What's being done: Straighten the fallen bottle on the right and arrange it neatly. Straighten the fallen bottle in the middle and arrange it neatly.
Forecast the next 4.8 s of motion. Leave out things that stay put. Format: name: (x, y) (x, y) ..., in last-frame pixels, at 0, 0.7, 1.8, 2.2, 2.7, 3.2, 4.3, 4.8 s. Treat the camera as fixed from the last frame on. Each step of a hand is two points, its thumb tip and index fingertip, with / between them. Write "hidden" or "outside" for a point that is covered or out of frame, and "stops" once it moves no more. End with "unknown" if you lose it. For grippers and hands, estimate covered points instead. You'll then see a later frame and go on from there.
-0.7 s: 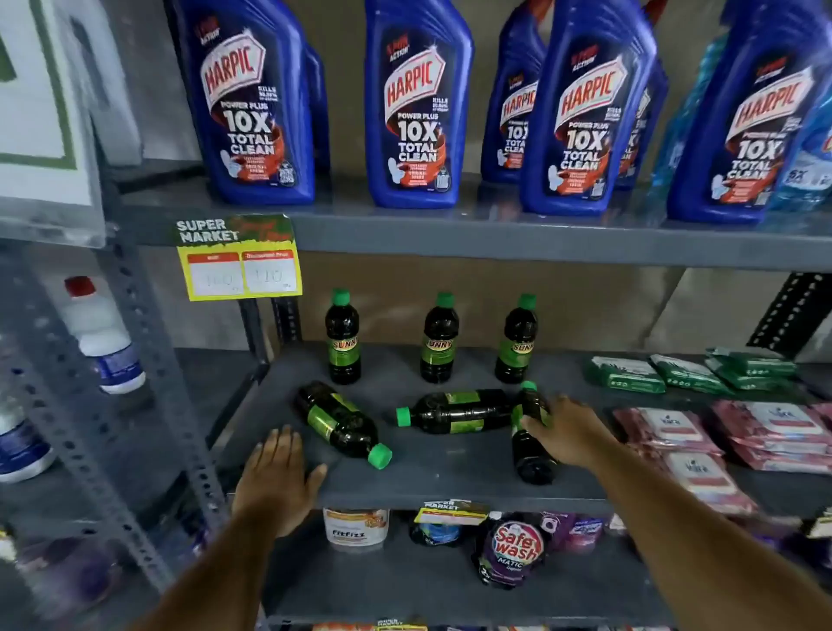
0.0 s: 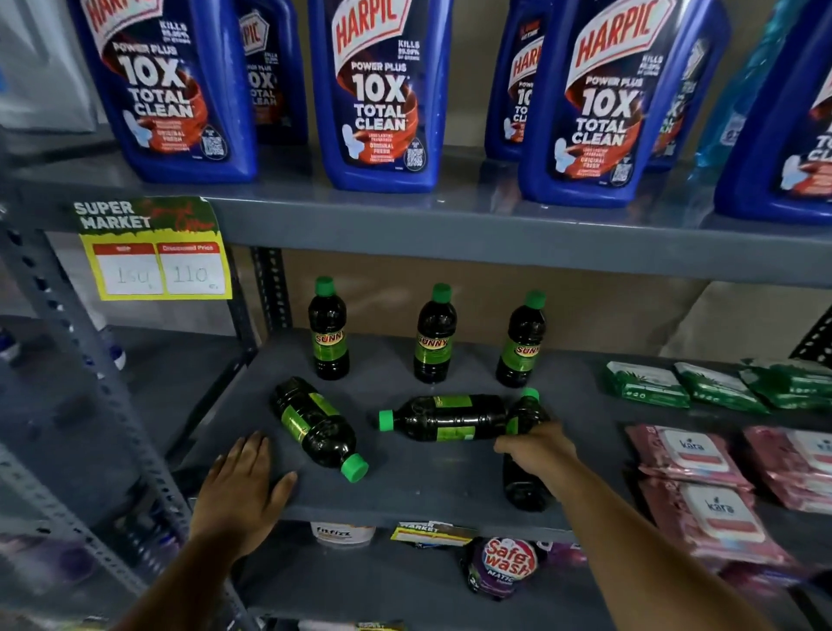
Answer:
dark Sunny bottle with green cap: (525, 450) (551, 400) (546, 408) stops
dark Sunny bottle with green cap: (445, 419) (445, 419) (445, 419) (445, 419) (445, 419) (421, 397) (434, 387) (433, 389)
right hand: (490, 446)/(529, 438) (514, 424)/(563, 389) (527, 450)/(540, 409) (513, 448)/(547, 419) (456, 464)/(445, 414) (415, 419)/(419, 368) (396, 407)/(459, 365) (404, 404)/(472, 373)

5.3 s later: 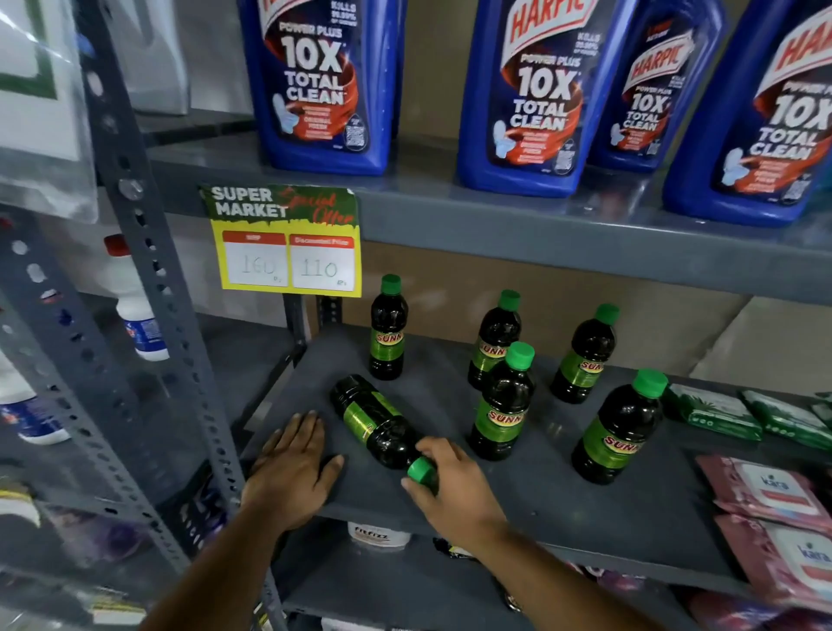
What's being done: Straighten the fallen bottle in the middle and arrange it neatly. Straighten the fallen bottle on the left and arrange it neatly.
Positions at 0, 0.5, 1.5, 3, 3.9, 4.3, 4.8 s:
dark Sunny bottle with green cap: (502, 403) (502, 403) (502, 403) (502, 403) (498, 445) stops
dark Sunny bottle with green cap: (378, 427) (396, 399) (392, 399) (364, 434) stops
right hand: (406, 477)/(416, 440) (391, 363)/(406, 331) (371, 449)/(400, 400) (467, 444)/(541, 419) (457, 495)/(498, 455) (494, 503)/(570, 477) (573, 464)/(613, 447)

